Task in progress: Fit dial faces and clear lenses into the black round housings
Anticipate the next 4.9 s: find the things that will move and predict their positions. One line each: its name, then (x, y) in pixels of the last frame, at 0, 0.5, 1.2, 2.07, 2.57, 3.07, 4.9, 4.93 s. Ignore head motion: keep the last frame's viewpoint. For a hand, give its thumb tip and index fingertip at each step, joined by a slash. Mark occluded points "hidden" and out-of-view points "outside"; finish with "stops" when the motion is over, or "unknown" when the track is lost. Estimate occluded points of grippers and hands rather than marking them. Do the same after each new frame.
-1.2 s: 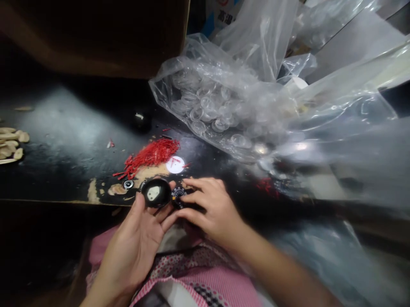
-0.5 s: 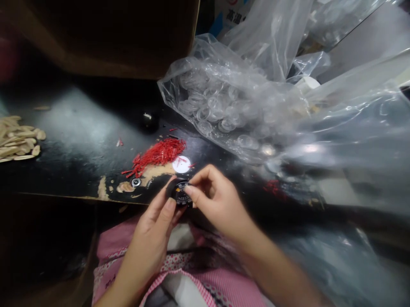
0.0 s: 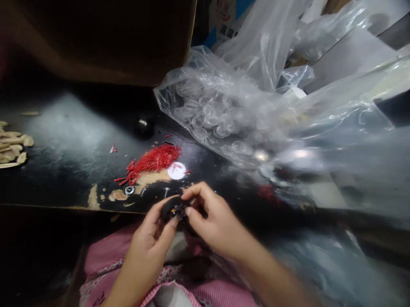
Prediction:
black round housing: (174, 211) (156, 198) (146, 189) (166, 197) (169, 190) (173, 192) hidden hidden
round gauge dial face: (178, 212) (158, 199) (146, 189) (170, 201) (173, 197) (175, 193) hidden hidden
left hand: (179, 210)/(178, 197) (158, 197)/(158, 187) (152, 189)/(148, 174) (172, 200)/(170, 188) (167, 194)/(169, 183) (167, 194)/(166, 181) (149, 124)/(137, 117) (148, 123)/(138, 118)
right hand: (189, 209)/(184, 200) (188, 171)/(189, 174) (178, 192)/(181, 198) (177, 202)/(186, 216) (176, 194)/(175, 196) (234, 152)/(230, 144) (173, 190)/(172, 200) (176, 187)/(175, 195)

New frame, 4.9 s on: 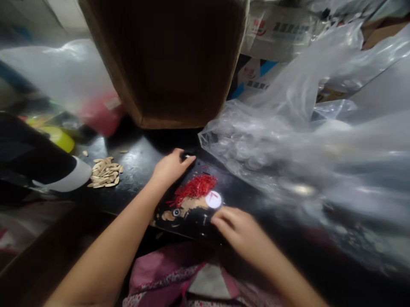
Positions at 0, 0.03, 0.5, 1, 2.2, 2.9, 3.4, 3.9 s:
black round housing: (187, 158) (186, 158) (174, 176) (181, 219) (209, 215) (190, 217) (187, 205) (204, 210)
round gauge dial face: (213, 200) (213, 200) (211, 199) (211, 199) (212, 216) (191, 217) (187, 205) (207, 212)
left hand: (193, 157)/(183, 152) (192, 157)/(183, 152) (172, 175)/(174, 171) (173, 211)/(183, 208) (208, 221)/(207, 205) (190, 213)/(189, 204) (189, 205)/(188, 194) (207, 217)/(204, 202)
right hand: (211, 216)/(210, 226) (214, 214)/(212, 222) (213, 205)/(212, 194) (215, 203)/(213, 194) (213, 214)/(222, 212) (210, 201)/(212, 206) (209, 210)/(211, 215) (212, 215)/(215, 224)

